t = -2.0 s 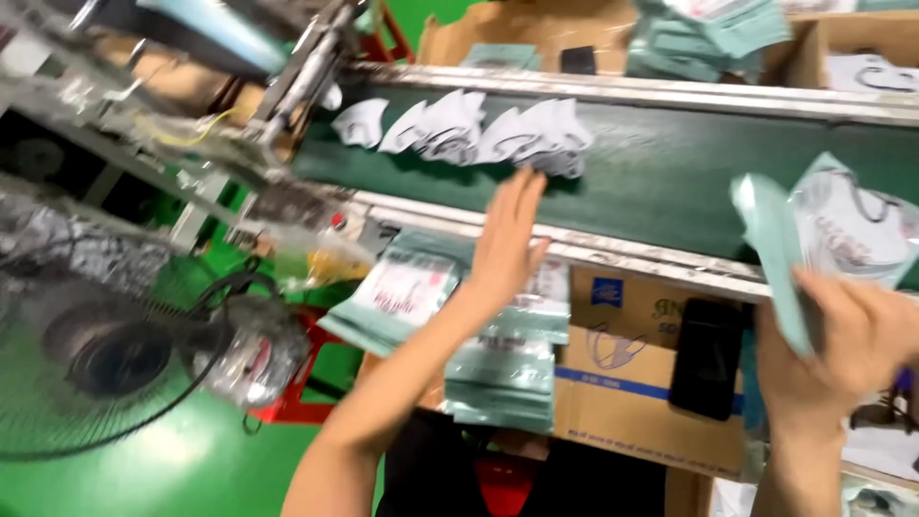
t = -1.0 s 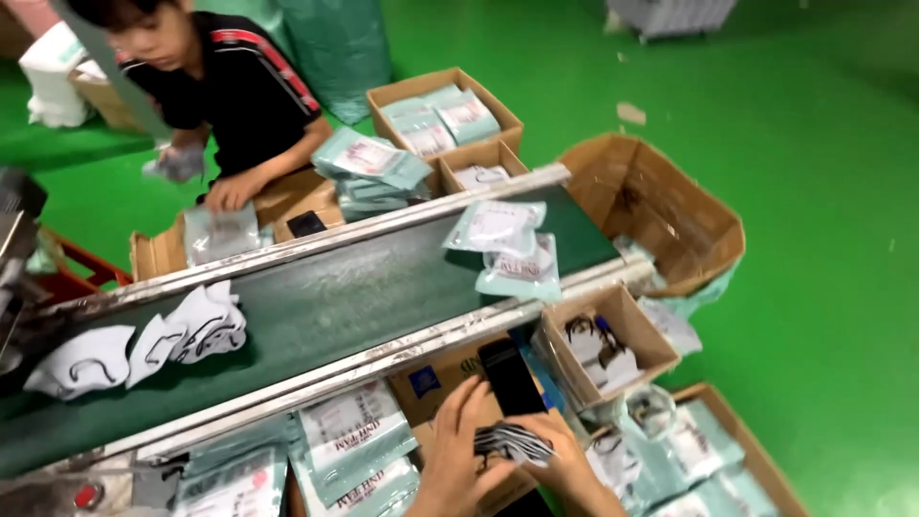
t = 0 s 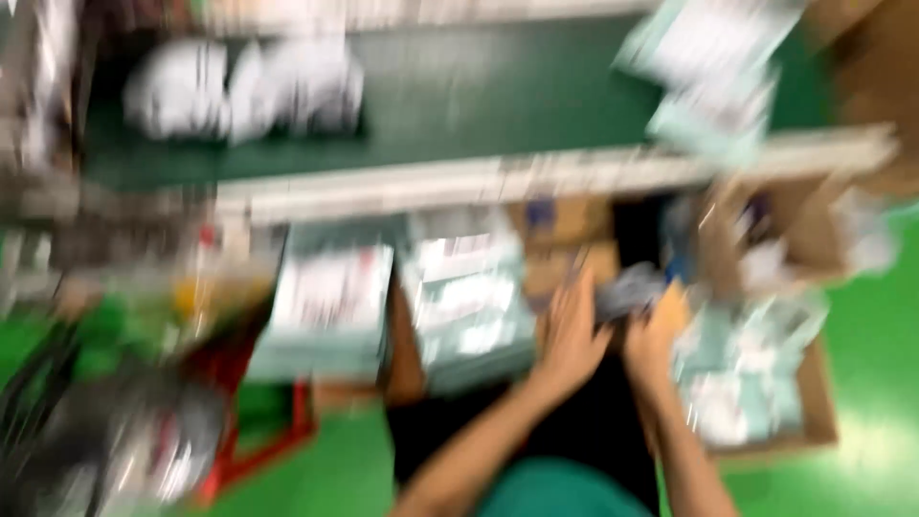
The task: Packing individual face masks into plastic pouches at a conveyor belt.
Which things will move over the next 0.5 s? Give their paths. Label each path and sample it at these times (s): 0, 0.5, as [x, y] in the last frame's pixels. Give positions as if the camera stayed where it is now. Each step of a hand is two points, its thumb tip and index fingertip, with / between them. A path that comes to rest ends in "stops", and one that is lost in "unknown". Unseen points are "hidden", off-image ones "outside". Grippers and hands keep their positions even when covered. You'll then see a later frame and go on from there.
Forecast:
stack of grey face masks: [629, 292] [587, 273]
left hand: [600, 322]/[584, 266] [451, 274]/[455, 260]
right hand: [639, 308]/[645, 285] [608, 282]/[616, 266]

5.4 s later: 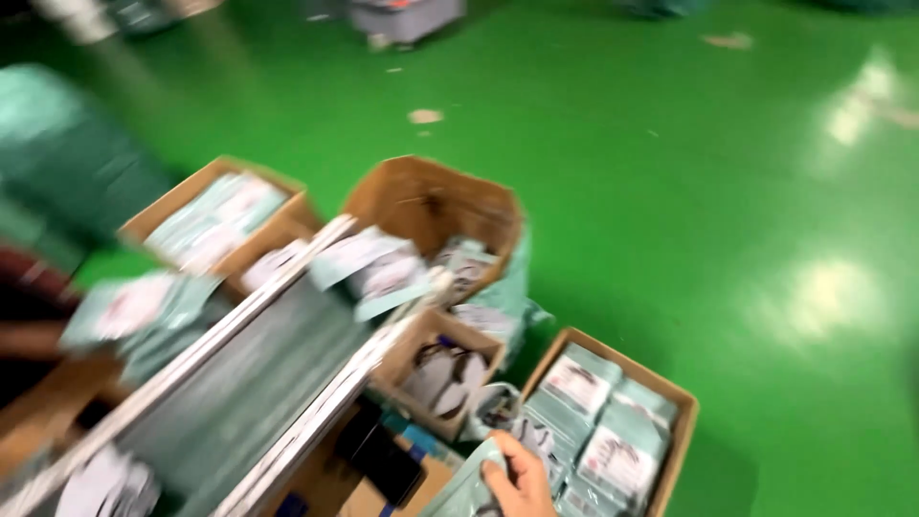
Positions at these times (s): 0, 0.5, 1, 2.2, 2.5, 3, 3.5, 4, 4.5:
teal plastic pouch: [468, 488] outside outside [163, 429] stops
right hand: [484, 463]/[480, 455] outside outside outside outside/[343, 505] outside/[363, 480] [365, 515]/[357, 505] outside outside

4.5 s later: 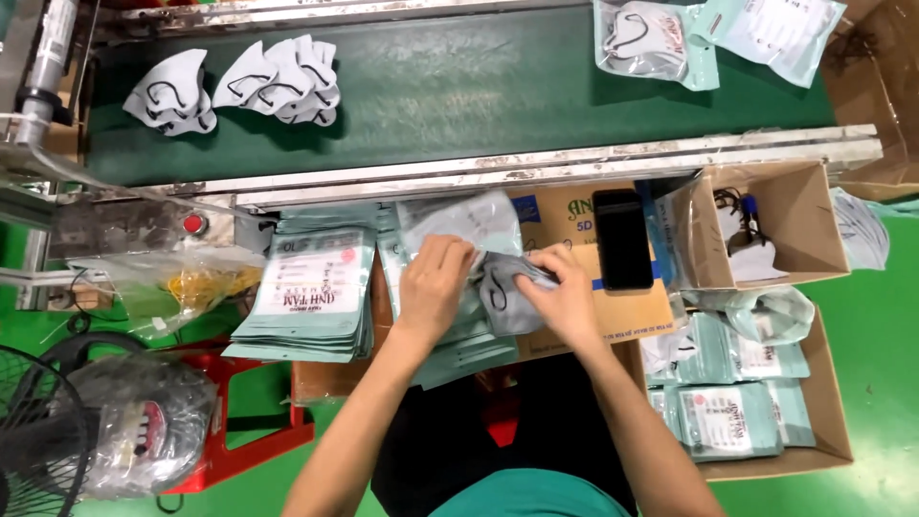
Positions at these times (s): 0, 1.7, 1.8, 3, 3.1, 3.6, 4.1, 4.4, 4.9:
stack of grey face masks: [510, 290] [488, 268] [492, 272] [544, 334] [576, 284] hidden hidden hidden hidden
teal plastic pouch: [462, 237] [493, 267] [504, 299] [549, 319] [579, 278] [690, 57] stops
stack of grey face masks: [280, 80] [280, 80] [280, 80] [280, 80] [280, 80] [400, 63] [472, 128] [582, 228] [599, 282]
right hand: [518, 278]/[523, 265] [555, 298]/[560, 285] [546, 323]/[555, 307] [563, 301]/[562, 297] [596, 255]/[600, 254] [605, 259]/[666, 219] [602, 253]/[648, 223] [607, 290]/[665, 225] [594, 304]/[602, 269]

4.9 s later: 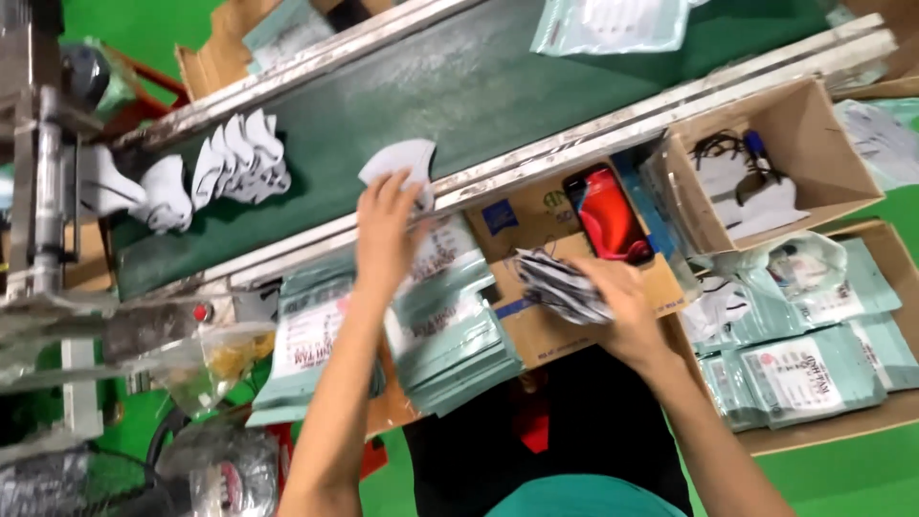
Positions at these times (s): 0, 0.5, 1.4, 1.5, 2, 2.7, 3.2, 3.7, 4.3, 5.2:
stack of grey face masks: [563, 286] [555, 304] [558, 277] [559, 276] [479, 292] [502, 301] [484, 282] [478, 291] [522, 329] [542, 353]
teal plastic pouch: [442, 258] [442, 258] [442, 258] [428, 257] [427, 251] [456, 230] [438, 264] [479, 289] [527, 314] [541, 339]
left hand: [431, 224]/[424, 190] [523, 295]/[520, 258] [517, 300]/[503, 263] [469, 300]/[469, 280] [453, 291]/[453, 280] [461, 328]/[442, 313] [471, 303]/[452, 283] [535, 372]/[528, 346] [460, 316]/[462, 307] [524, 326]/[525, 317]
right hand: [577, 303]/[573, 267] [571, 320]/[578, 282] [586, 281]/[585, 258] [585, 277]/[587, 259] [509, 274]/[502, 264] [518, 282]/[524, 268] [522, 293]/[526, 263] [539, 310]/[536, 290] [579, 291]/[579, 272] [561, 321]/[563, 318]

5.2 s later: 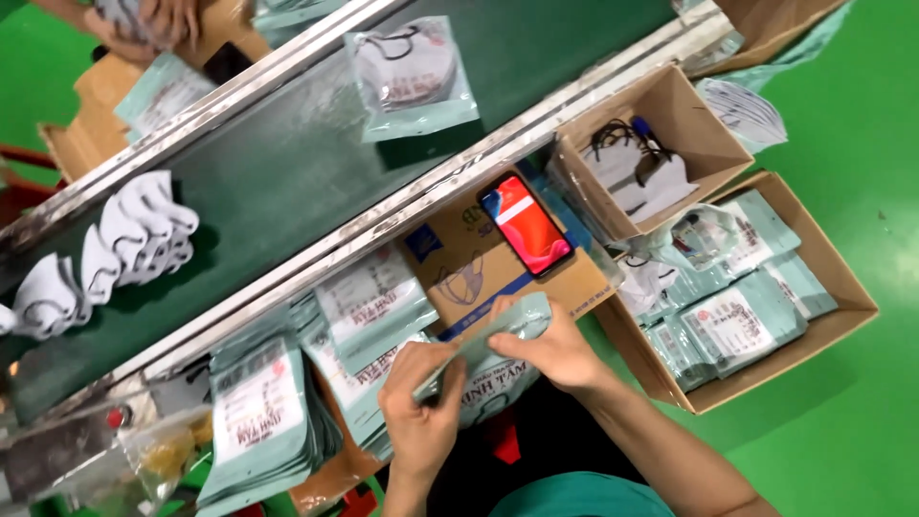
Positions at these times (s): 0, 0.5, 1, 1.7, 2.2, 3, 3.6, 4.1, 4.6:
stack of grey face masks: [488, 376] [434, 90] stops
teal plastic pouch: [485, 362] [431, 90] stops
small bunch of grey masks: [640, 169] [618, 177] [624, 140] [503, 237] [510, 277] [651, 148] [617, 186] stops
stack of grey face masks: [141, 233] [141, 233] [141, 233] [141, 233] [141, 233] [141, 233] [247, 154] [446, 307] [489, 315]
left hand: [458, 360]/[457, 351] [357, 206]/[293, 176] [430, 337]/[421, 305] [488, 314]/[475, 284] [504, 315]/[469, 271] [387, 315]/[353, 271] [260, 182]/[259, 138] [455, 321]/[473, 291] [484, 342]/[476, 300]
right hand: [495, 345]/[497, 341] [613, 183]/[641, 151] [635, 137]/[640, 127] [520, 233]/[519, 222] [519, 287]/[523, 245] [671, 145]/[676, 134] [625, 187]/[623, 159] [480, 314]/[462, 260] [498, 349]/[496, 259]

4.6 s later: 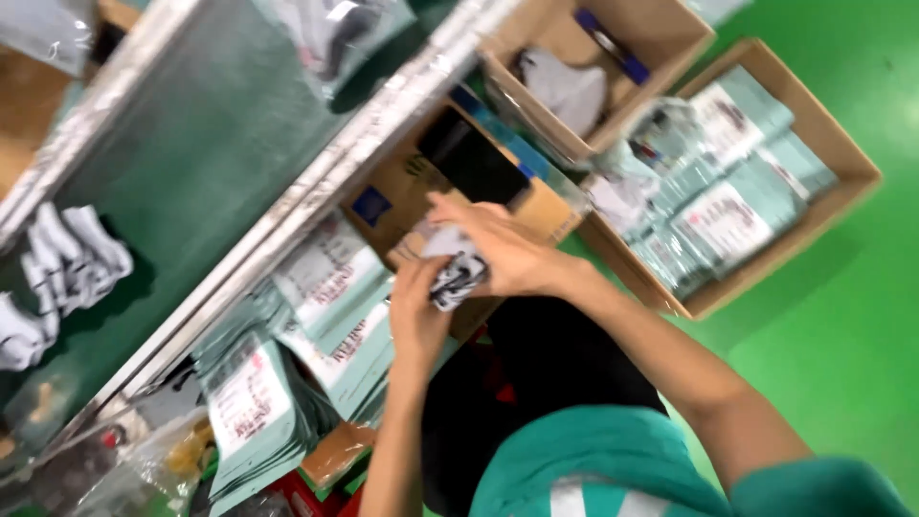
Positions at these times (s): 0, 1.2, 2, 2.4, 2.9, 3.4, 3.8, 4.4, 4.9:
stack of grey face masks: [452, 266] [466, 252] [436, 251] [376, 294] [375, 302] [353, 305] [352, 259] [372, 347] [431, 367]
teal plastic pouch: [327, 273] [327, 273] [329, 285] [321, 273] [289, 294] [289, 282] [351, 252] [366, 337] [428, 347]
left hand: [455, 294]/[434, 253] [492, 276]/[402, 229] [353, 322]/[350, 310] [347, 305]/[342, 293] [342, 337]/[328, 332] [357, 322]/[346, 305] [419, 318]/[427, 298] [343, 369]/[332, 359] [349, 375]/[343, 366]
right hand: [461, 301]/[437, 207] [475, 281]/[470, 179] [459, 238]/[453, 219] [390, 273]/[386, 255] [385, 286]/[384, 265] [387, 296]/[376, 268] [420, 278]/[412, 272] [407, 312]/[396, 277] [445, 251]/[443, 255]

